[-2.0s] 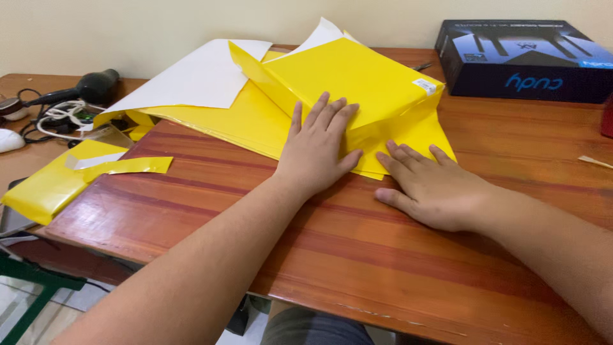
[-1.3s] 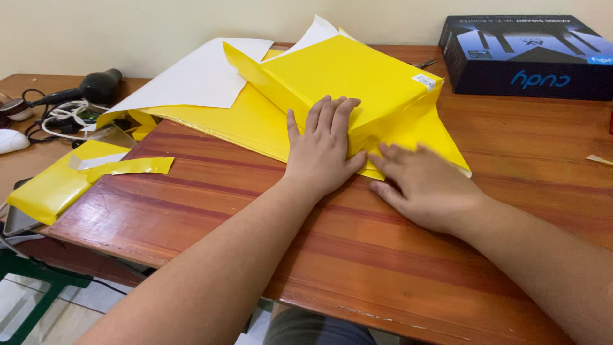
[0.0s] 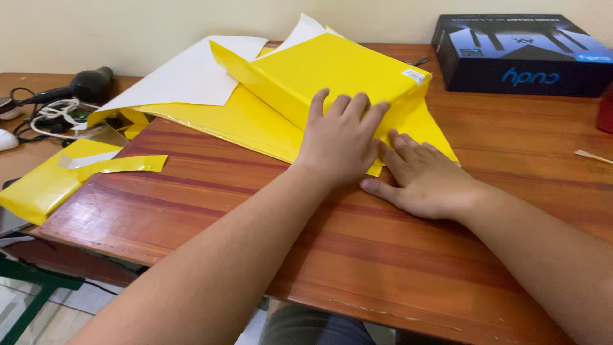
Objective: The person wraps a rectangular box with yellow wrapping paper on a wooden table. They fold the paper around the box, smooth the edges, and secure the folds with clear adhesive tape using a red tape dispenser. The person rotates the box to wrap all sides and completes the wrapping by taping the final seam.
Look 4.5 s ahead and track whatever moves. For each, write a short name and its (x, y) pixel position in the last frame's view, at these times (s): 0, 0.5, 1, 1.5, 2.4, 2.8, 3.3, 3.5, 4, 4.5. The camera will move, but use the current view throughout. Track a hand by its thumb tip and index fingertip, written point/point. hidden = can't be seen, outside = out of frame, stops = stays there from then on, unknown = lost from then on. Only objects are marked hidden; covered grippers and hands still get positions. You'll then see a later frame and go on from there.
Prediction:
box wrapped in yellow paper: (340, 82) (333, 85) (333, 86) (329, 86) (328, 85) (331, 85) (328, 84) stops
left hand: (367, 145)/(377, 110) (370, 122)/(376, 89) (413, 165)/(399, 135) (409, 159)/(393, 135) (402, 164)/(395, 134) (374, 135)/(380, 105) (366, 141)/(378, 111) (366, 138)/(376, 111) (362, 138)/(375, 112) (361, 131)/(371, 116)
right hand: (364, 186)/(381, 141) (380, 177)/(390, 142) (456, 138)/(438, 124) (450, 160)/(441, 153) (404, 179)/(408, 143) (402, 200)/(412, 147) (456, 122)/(459, 96) (525, 74)/(539, 65) outside outside

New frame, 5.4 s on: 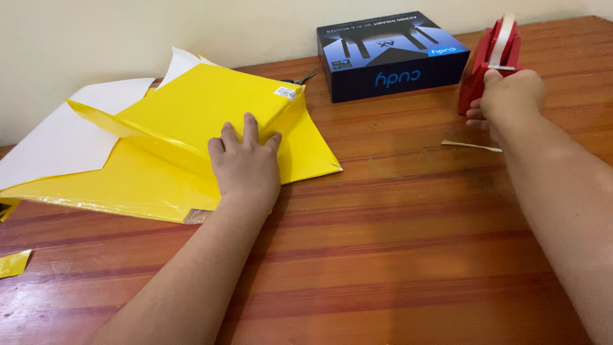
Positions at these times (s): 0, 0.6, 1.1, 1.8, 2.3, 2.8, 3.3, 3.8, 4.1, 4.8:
piece of clear tape: hidden (357, 80) (290, 131) (282, 125) (308, 101) (278, 114) (268, 128) (274, 131) hidden hidden
left hand: (264, 159)/(275, 137) (270, 162)/(272, 126) (269, 148)/(265, 124) (267, 148)/(263, 125) (268, 150)/(262, 126) (269, 143)/(260, 127) (268, 143)/(254, 113) (262, 139)/(265, 126) (263, 143)/(266, 127) (272, 143)/(262, 130)
right hand: (491, 73)/(490, 84) (359, 91)/(361, 90) (298, 135)/(292, 128) (288, 133)/(286, 122) (312, 96)/(314, 103) (286, 105)/(285, 109) (275, 127)/(276, 134) (276, 129)/(281, 142) (274, 131)/(280, 145) (286, 138)/(289, 148)

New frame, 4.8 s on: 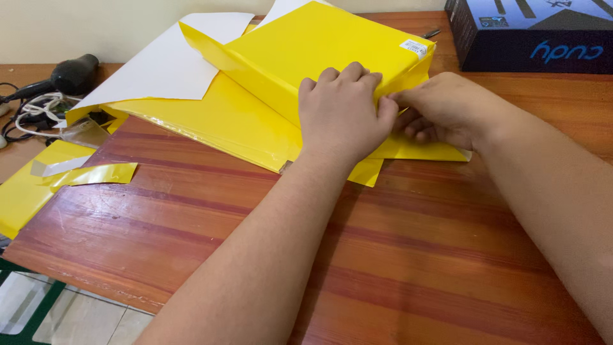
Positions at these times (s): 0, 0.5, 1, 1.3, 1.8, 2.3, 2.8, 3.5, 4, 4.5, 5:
box wrapped in yellow paper: (329, 59) (329, 60) (323, 58) (327, 59) (322, 66) (322, 66) (322, 66) (322, 66) (322, 66) (331, 61) (315, 59)
red tape dispenser: hidden hidden hidden hidden outside outside outside (584, 71) (594, 71) stops
left hand: (386, 99)/(373, 83) (378, 94)/(377, 82) (379, 89)/(378, 76) (387, 77)/(386, 74) outside/(584, 20) outside outside (589, 111)/(597, 62) (588, 128)/(596, 65) (428, 169)/(415, 123) (360, 157)/(363, 120)
right hand: (393, 97)/(394, 111) (402, 95)/(408, 107) (404, 96)/(408, 101) (430, 94)/(427, 98) outside outside outside outside outside (504, 124)/(467, 107) (425, 109)/(421, 102)

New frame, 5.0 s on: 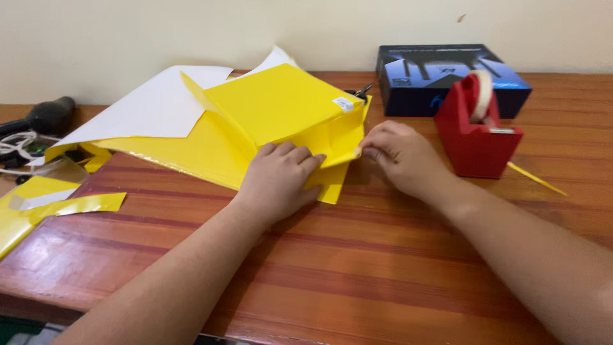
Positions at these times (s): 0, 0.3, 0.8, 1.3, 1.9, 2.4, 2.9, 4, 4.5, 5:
box wrapped in yellow paper: (283, 113) (283, 114) (283, 120) (281, 118) (282, 122) (283, 124) (284, 125) (279, 118) (279, 133) (275, 130)
left hand: (319, 190)/(320, 161) (302, 174)/(291, 167) (288, 152)/(279, 149) (287, 135)/(279, 132) (287, 132)/(272, 135) (279, 136)/(269, 133) (287, 141)/(270, 128) (294, 134)/(290, 136) (284, 130)/(275, 125) (307, 131)/(295, 131)
right hand: (366, 153)/(363, 147) (364, 168)/(363, 141) (346, 140)/(347, 139) (325, 139)/(349, 140) (310, 133)/(345, 134) (280, 172)/(280, 127) (288, 169)/(293, 115) (315, 179)/(313, 116) (466, 120)/(470, 125) (485, 123)/(484, 132)

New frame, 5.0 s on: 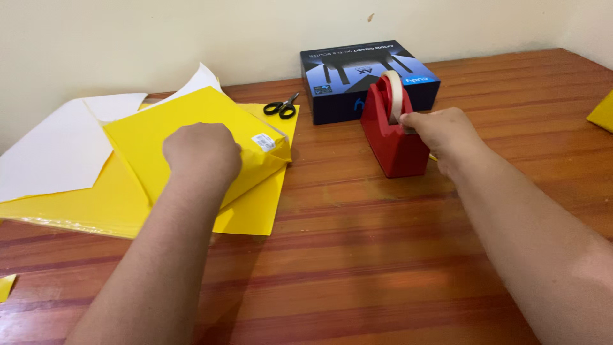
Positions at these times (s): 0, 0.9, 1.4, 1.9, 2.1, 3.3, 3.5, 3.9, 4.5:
piece of clear tape: hidden hidden hidden (406, 144) (301, 135) (228, 144) (230, 143) (224, 142) (223, 143)
left hand: (230, 148)/(218, 149) (248, 148)/(226, 152) (228, 151)/(220, 155) (217, 152)/(210, 146) (217, 152)/(212, 146) (217, 134)/(207, 140) (222, 139)/(209, 142) (221, 143)/(206, 148) (218, 146)/(210, 147)
right hand: (404, 118)/(406, 126) (412, 125)/(408, 136) (417, 131)/(414, 144) (405, 138)/(401, 144) (309, 140)/(311, 142) (237, 146)/(233, 140) (237, 146)/(234, 139) (233, 146)/(230, 137) (234, 146)/(228, 140)

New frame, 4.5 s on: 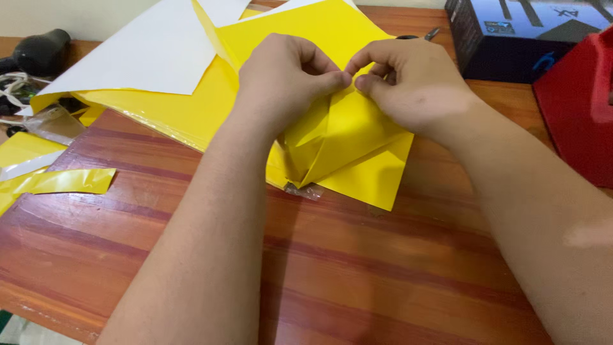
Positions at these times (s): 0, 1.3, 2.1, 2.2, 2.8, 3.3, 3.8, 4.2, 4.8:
box wrapped in yellow paper: (318, 75) (320, 70) (321, 74) (320, 73) (320, 74) (323, 77) (327, 81) (325, 78) (338, 82)
piece of clear tape: (351, 79) (353, 70) (346, 74) (345, 73) (345, 78) (341, 81) (334, 93) (333, 89) hidden
left hand: (347, 81)/(333, 81) (338, 68)/(337, 60) (342, 79)/(330, 74) (336, 79)/(328, 77) (343, 84)/(327, 83) (335, 99)/(302, 46) (333, 100)/(284, 32) (328, 96)/(279, 29) (306, 59)/(211, 32)
right hand: (362, 85)/(355, 76) (367, 74)/(372, 40) (351, 75)/(359, 71) (348, 74)/(357, 71) (353, 83)/(363, 69) (354, 87)/(376, 60) (342, 106)/(342, 96) (341, 118)/(344, 84) (452, 70)/(479, 27)

